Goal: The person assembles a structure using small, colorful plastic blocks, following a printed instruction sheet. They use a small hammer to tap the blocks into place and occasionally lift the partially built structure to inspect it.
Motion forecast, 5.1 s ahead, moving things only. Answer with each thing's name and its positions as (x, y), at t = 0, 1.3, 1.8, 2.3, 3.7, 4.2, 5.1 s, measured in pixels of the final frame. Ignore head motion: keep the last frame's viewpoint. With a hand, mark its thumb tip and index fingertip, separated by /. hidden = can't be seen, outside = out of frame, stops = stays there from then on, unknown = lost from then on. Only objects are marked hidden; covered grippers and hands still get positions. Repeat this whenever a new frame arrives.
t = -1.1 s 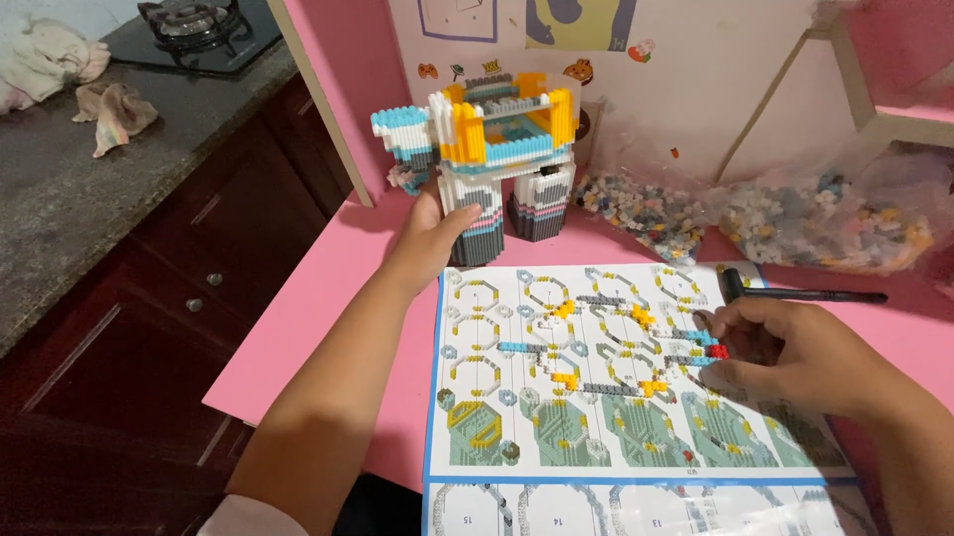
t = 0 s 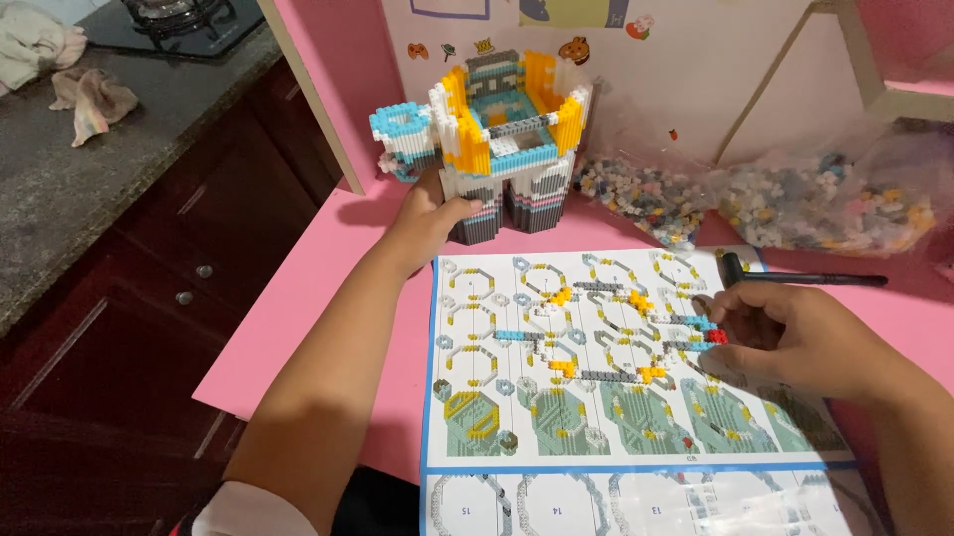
large multicolored block figure: (493, 137) (494, 133) (496, 128) (547, 138) (491, 134) (446, 106) (496, 130)
small black hammer: (783, 277) (783, 277) (783, 277) (783, 277) (794, 265) (767, 244) (752, 262)
left hand: (478, 200)/(481, 175) (480, 188)/(464, 165) (460, 228)/(415, 247) (592, 195)/(596, 94) (453, 170)/(366, 148) (443, 152)/(439, 131) (476, 175)/(455, 147)
right hand: (707, 362)/(713, 335) (708, 361)/(715, 333) (745, 324)/(745, 309) (808, 300)/(828, 240) (851, 280)/(836, 273) (816, 276)/(804, 278) (807, 283)/(798, 282)

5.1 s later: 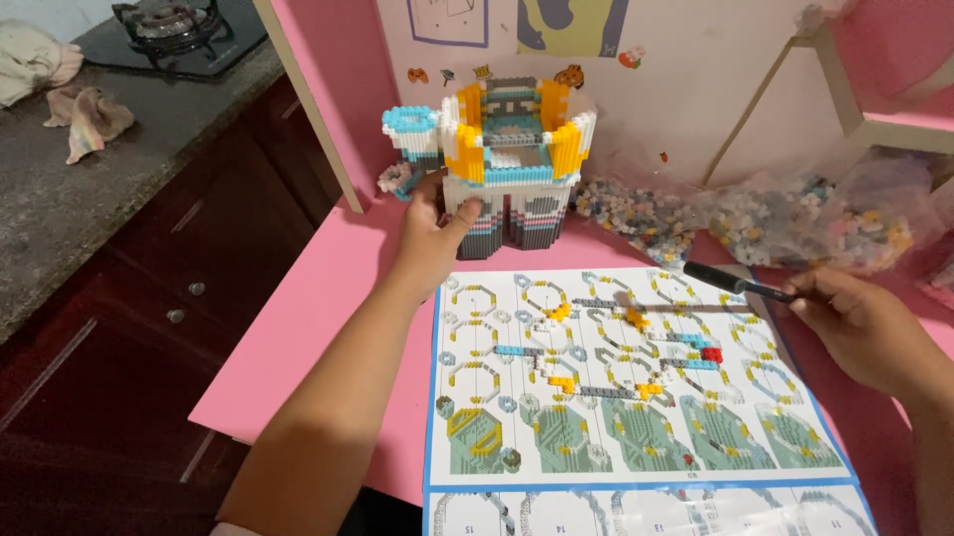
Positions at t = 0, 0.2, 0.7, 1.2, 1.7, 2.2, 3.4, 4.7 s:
large multicolored block figure: (496, 156) (496, 157) (492, 156) (495, 155) (493, 153) (493, 152) (497, 157) (456, 125)
small black hammer: (745, 284) (743, 285) (739, 285) (736, 286) (731, 287) (727, 287) (723, 284) (733, 316)
white and gray block leg piece: (538, 217) (538, 217) (538, 217) (538, 217) (538, 217) (538, 217) (538, 217) (542, 196)
left hand: (477, 199)/(456, 171) (477, 199)/(455, 171) (477, 199)/(453, 175) (485, 211)/(456, 173) (483, 211)/(458, 177) (480, 211)/(455, 172) (484, 216)/(461, 179) (415, 173)/(479, 166)
right hand: (796, 304)/(787, 303) (795, 303)/(786, 303) (794, 303)/(785, 305) (794, 304)/(786, 306) (792, 306)/(781, 303) (789, 308)/(780, 306) (790, 307)/(781, 306) (530, 219)/(557, 179)

